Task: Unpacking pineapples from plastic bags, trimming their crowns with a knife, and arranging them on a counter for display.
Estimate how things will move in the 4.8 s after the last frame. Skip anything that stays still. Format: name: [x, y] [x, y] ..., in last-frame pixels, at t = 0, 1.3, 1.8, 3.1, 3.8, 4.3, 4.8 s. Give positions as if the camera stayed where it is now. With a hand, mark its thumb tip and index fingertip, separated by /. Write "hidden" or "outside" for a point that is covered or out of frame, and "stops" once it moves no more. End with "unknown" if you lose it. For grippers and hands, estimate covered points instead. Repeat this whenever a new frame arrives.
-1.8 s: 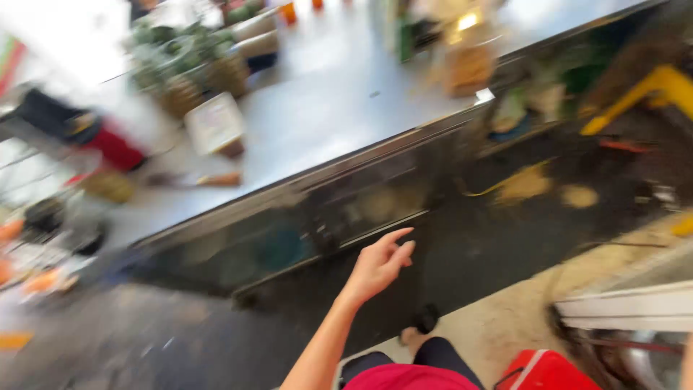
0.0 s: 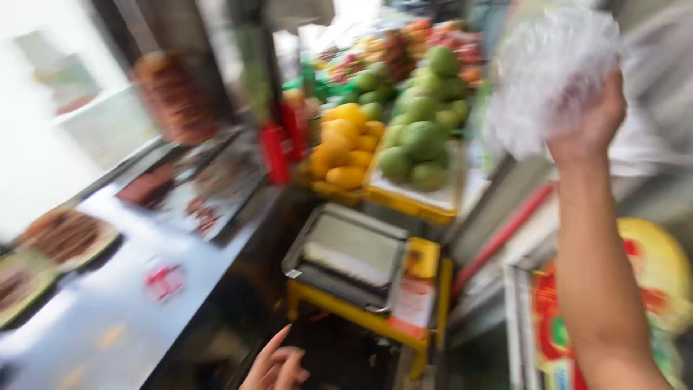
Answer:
thin clear plastic bag: [547, 81] hidden hidden hidden outside hidden hidden
right hand: [613, 74]/[595, 63] outside unknown

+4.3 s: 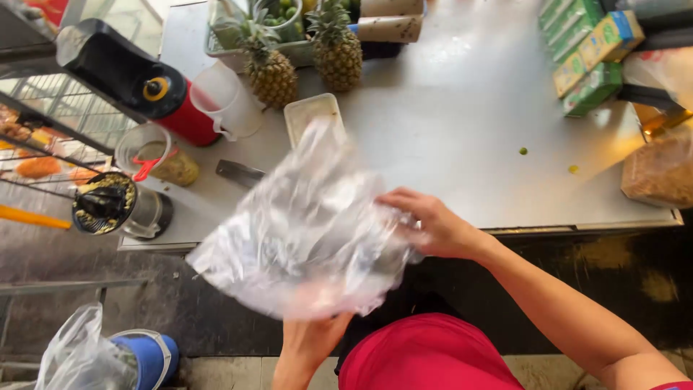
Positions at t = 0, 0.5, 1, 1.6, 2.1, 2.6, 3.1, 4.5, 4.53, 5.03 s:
thin clear plastic bag: [309, 238] [240, 332] [187, 305] [351, 64] [401, 72] [416, 97] [464, 129] [396, 189] [396, 190] [404, 178]
rectangular food container with white lid: [314, 117] [334, 132] [386, 129] [480, 149] [444, 121] [442, 115] [456, 131] [397, 196] stops
left hand: [349, 300]/[342, 292] [229, 318]/[217, 294] [199, 238]/[202, 211] [440, 55]/[425, 94] [427, 143]/[415, 132] [451, 153]/[442, 127] [428, 151]/[448, 137] [351, 139]/[355, 140] [349, 138]/[354, 139] [386, 150]/[359, 110]
right hand: [402, 221]/[390, 194] [333, 158]/[330, 172] [414, 143]/[408, 150] [526, 168]/[510, 173] [488, 145]/[473, 151] [484, 157]/[472, 161] [496, 157]/[480, 161] [431, 196]/[431, 209] [430, 195]/[430, 208] [467, 211]/[434, 164]

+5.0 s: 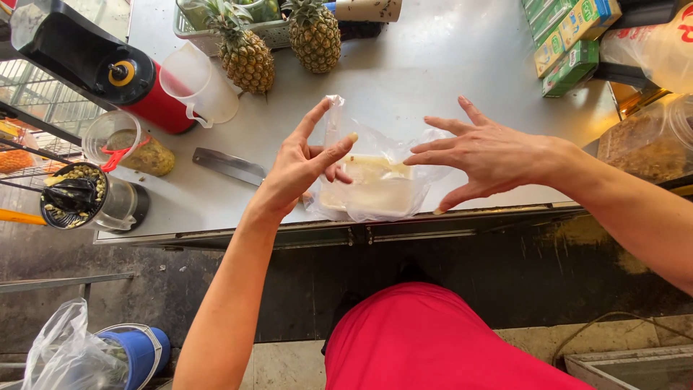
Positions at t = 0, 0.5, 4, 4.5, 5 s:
thin clear plastic bag: [374, 173] [361, 164] hidden hidden hidden
left hand: [352, 144]/[327, 100] [356, 89]/[354, 79] unknown
right hand: [438, 209]/[405, 159] [390, 153]/[384, 137] unknown

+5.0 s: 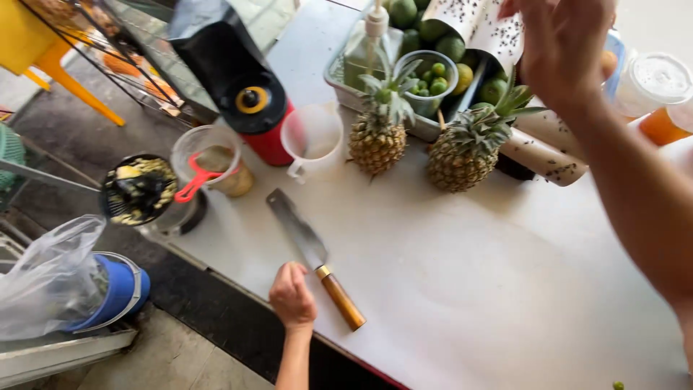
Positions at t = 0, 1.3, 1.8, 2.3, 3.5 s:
wooden-handled knife: [315, 258] [384, 258] [501, 369] stops
right hand: [487, 19]/[480, 38] [451, 274]/[449, 250] unknown

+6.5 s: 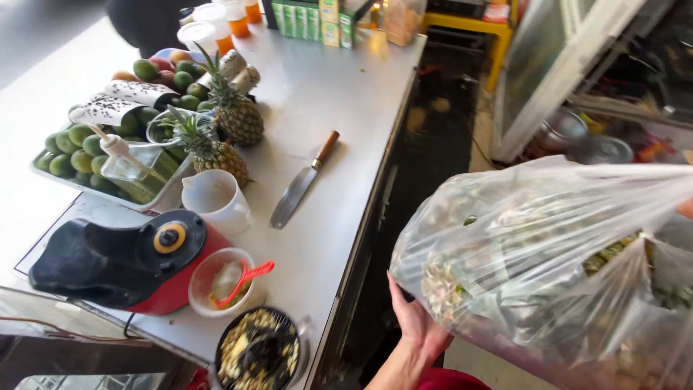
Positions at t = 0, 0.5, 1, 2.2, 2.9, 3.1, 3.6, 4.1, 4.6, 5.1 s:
plastic bag full of pineapples: [547, 276] [469, 95] [399, 39] [384, 9] [389, 8] [390, 7] [391, 1] outside stops
left hand: [387, 272]/[447, 258] [373, 179]/[404, 149] [380, 145]/[373, 122] outside outside outside outside outside outside outside

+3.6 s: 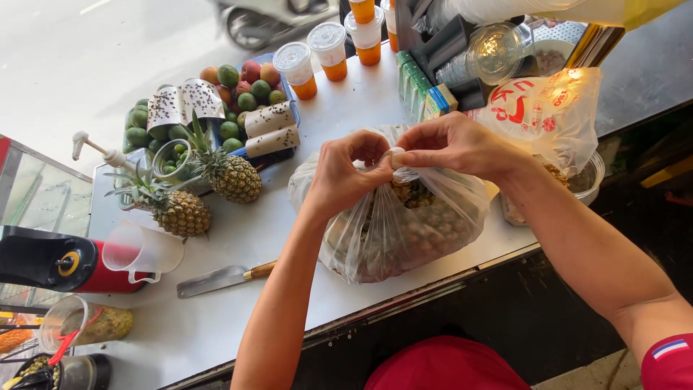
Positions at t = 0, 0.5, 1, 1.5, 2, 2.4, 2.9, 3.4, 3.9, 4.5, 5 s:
left hand: [391, 161]/[387, 151] [391, 162]/[391, 151] [390, 172]/[380, 130] [388, 176]/[391, 139] [368, 144]/[358, 110] [383, 153]/[368, 108] [381, 151]/[384, 138] [277, 196]/[273, 207] [371, 191]/[383, 178] [388, 180]/[378, 173] [383, 177]/[375, 169]
right hand: [404, 157]/[397, 154] [410, 164]/[389, 116] [409, 172]/[394, 124] [416, 171]/[395, 121] [413, 190]/[405, 169] [406, 181]/[406, 161] [408, 150]/[406, 127] [473, 104]/[478, 100] [401, 177]/[392, 157] [402, 177]/[398, 164] [396, 168]/[386, 159]

